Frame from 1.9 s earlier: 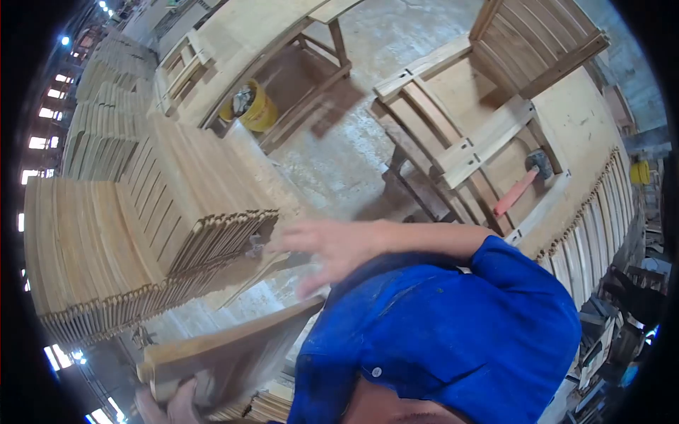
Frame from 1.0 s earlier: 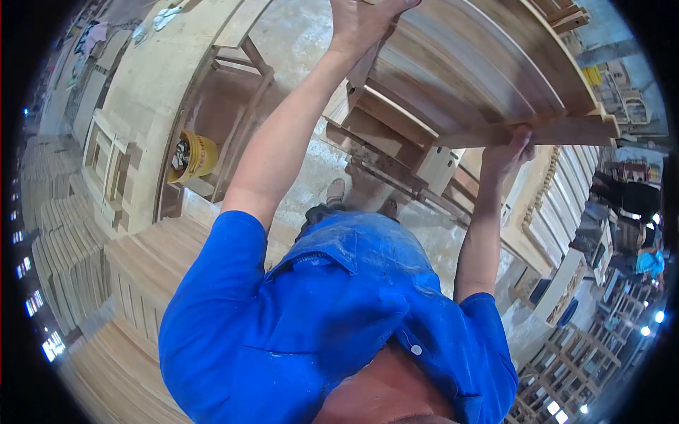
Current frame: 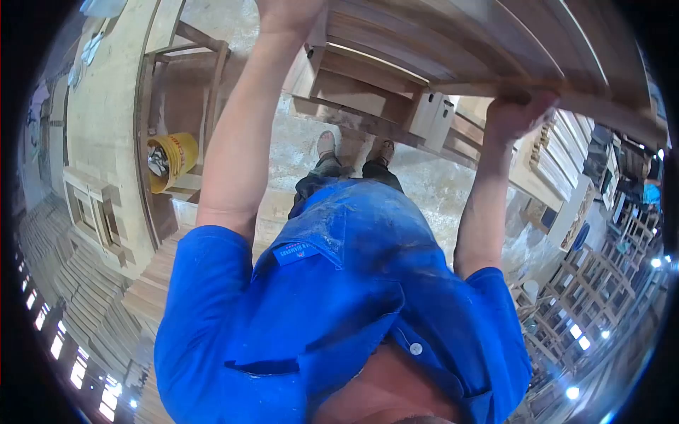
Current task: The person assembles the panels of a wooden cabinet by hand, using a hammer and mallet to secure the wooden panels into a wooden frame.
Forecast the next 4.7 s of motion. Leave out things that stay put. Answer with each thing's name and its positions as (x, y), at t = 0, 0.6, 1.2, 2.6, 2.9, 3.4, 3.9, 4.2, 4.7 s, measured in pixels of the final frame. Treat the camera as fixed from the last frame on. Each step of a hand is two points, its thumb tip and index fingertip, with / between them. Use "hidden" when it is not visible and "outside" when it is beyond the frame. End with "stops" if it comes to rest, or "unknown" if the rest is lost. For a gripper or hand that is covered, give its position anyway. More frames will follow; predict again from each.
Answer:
rubber mallet with red handle: hidden (502, 114) hidden (492, 136) stops
slatted wooden panel: (477, 48) (477, 35) (459, 9) (460, 30) stops
curved wooden rail: hidden hidden hidden hidden (534, 198) (527, 184) (172, 62) (174, 42) outside
curved wooden rail: hidden hidden hidden hidden (547, 214) (527, 231) (567, 240) (580, 248) (539, 168)
left hand: outside outside outside (487, 178)/(486, 168) (547, 214)/(539, 206) (537, 218)/(529, 206) (510, 132)/(501, 113) (321, 55)/(304, 49) (317, 33)/(298, 25)
right hand: (526, 84)/(534, 82) (498, 90)/(493, 92) unknown

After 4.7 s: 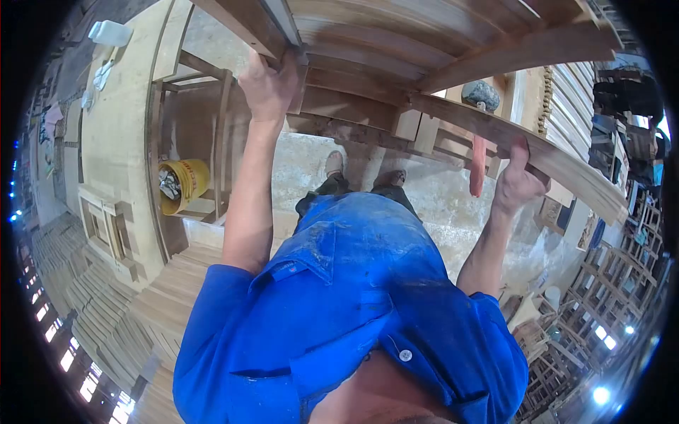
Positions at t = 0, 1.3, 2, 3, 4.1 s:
rubber mallet with red handle: (480, 132) (480, 132) (480, 132) (534, 134) hidden
wooden side frame: (467, 122) (467, 122) (467, 122) (497, 81) outside
curved wooden rail: (525, 146) hidden (527, 79) (527, 79) hidden

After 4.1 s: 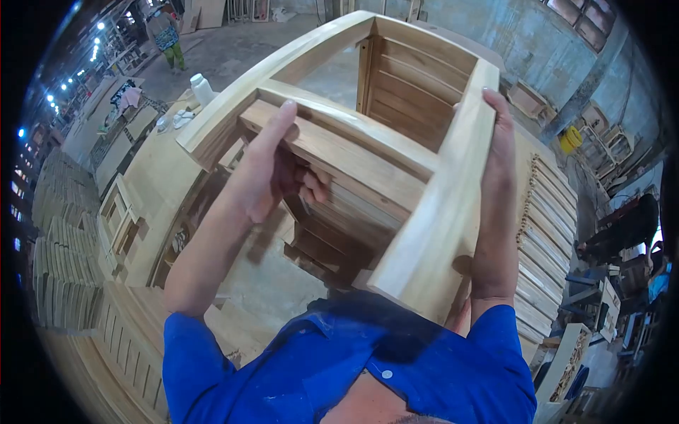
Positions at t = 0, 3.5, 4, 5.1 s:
rubber mallet with red handle: hidden (536, 100) (531, 88) (416, 18)
slatted wooden panel: (414, 85) (414, 85) (427, 85) (438, 81)
left hand: (288, 99)/(323, 139) (302, 8)/outside (386, 35)/(371, 23) (381, 38)/(375, 36)
right hand: (490, 87)/(468, 90) (535, 125)/(533, 99) (537, 115)/(539, 100) (417, 37)/(409, 21)

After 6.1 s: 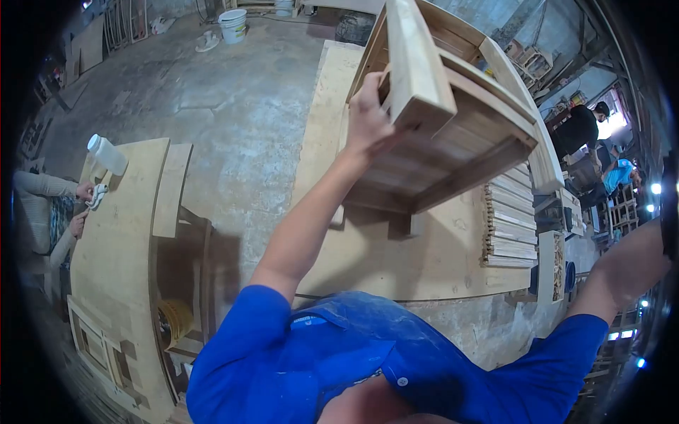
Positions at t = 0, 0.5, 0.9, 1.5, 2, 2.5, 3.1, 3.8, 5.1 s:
rubber mallet with red handle: (568, 99) (604, 107) (581, 131) (562, 149) (449, 260) (474, 256) stops
slatted wooden panel: (435, 154) (434, 142) (434, 143) (439, 141) (457, 128) (468, 92) (461, 85) stops
slatted wooden panel: (446, 37) (377, 55) (428, 71) (465, 86) (485, 96) hidden hidden hidden hidden
wooden side frame: (377, 207) (381, 192) (388, 196) (397, 198) (431, 171) (449, 131) (438, 127) stops
wooden side frame: (477, 74) (464, 68) (493, 82) (506, 92) (501, 87) hidden hidden hidden (511, 51)
curved wooden rail: (472, 175) (459, 162) (481, 161) (480, 163) hidden hidden hidden hidden hidden
wooden side frame: (106, 355) (106, 355) (106, 355) (106, 355) (106, 355) (106, 355) (106, 355) (110, 289) (299, 249)
wooden side frame: (92, 344) (92, 344) (92, 344) (92, 344) (92, 344) (92, 344) (92, 344) (107, 267) (418, 238)
left hand: (423, 118)/(392, 80) (417, 98)/(397, 69) (420, 94)/(402, 73) (397, 90)/(387, 77) (437, 80)/(415, 75) (459, 60)/(433, 48) (245, 322)/(221, 329) (113, 310)/(113, 321) (244, 258)/(229, 235)

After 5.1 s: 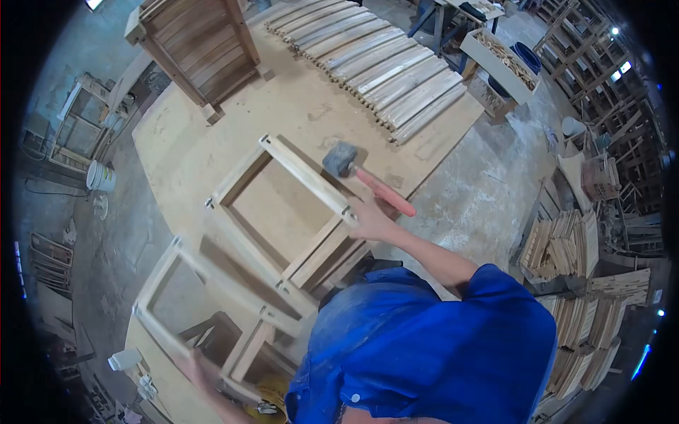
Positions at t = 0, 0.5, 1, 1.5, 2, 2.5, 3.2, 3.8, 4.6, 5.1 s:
rubber mallet with red handle: (364, 178) (364, 178) (364, 178) (364, 178) (364, 178) (364, 178) hidden hidden hidden (371, 152)
wooden side frame: (212, 318) (248, 261) (242, 266) stops
wooden side frame: (284, 212) (300, 196) (308, 194) stops
slatted wooden panel: hidden hidden outside outside outside outside (132, 254) (142, 206) (161, 217) (152, 221)
left hand: (196, 353)/(183, 345) (226, 288)/(209, 280) (239, 390)/(208, 398) outside outside outside (90, 298)/(88, 296) (92, 235)/(91, 237) (91, 225)/(94, 228) (92, 224)/(92, 229)
right hand: (351, 236)/(346, 201) (379, 209)/(377, 176) (351, 208)/(346, 188) (299, 300)/(283, 290) (352, 396)/(341, 392) outside (129, 196)/(149, 193) (143, 144)/(149, 124) (170, 140)/(181, 137) (360, 151)/(372, 144)

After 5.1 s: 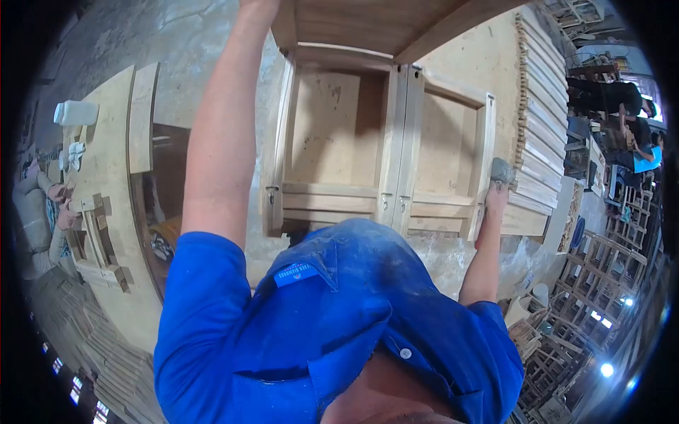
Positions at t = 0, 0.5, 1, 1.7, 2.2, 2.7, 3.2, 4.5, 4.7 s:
rubber mallet with red handle: (498, 189) (514, 166) (564, 80) (456, 191) stops
slatted wooden panel: (366, 21) outside (360, 18) outside stops
curved wooden rail: hidden hidden hidden (539, 212) (533, 236) (519, 245) (533, 229) (492, 180) (453, 157)
curved wooden rail: hidden hidden hidden (538, 217) (534, 238) (516, 263) (518, 266) (558, 293) (566, 284)
left hand: outside outside outside (267, 178)/(259, 173) (504, 235)/(498, 227) (498, 245)/(489, 247) (526, 232)/(528, 220) (494, 179)/(490, 178) (446, 144)/(448, 129)
right hand: (496, 181)/(500, 183) (640, 159)/(646, 136) (525, 96)/(536, 79) (515, 194)/(515, 205) (506, 236)/(504, 235) (495, 290)/(493, 285) (508, 290)/(503, 280) (535, 256)/(536, 253) (550, 252)/(549, 249)

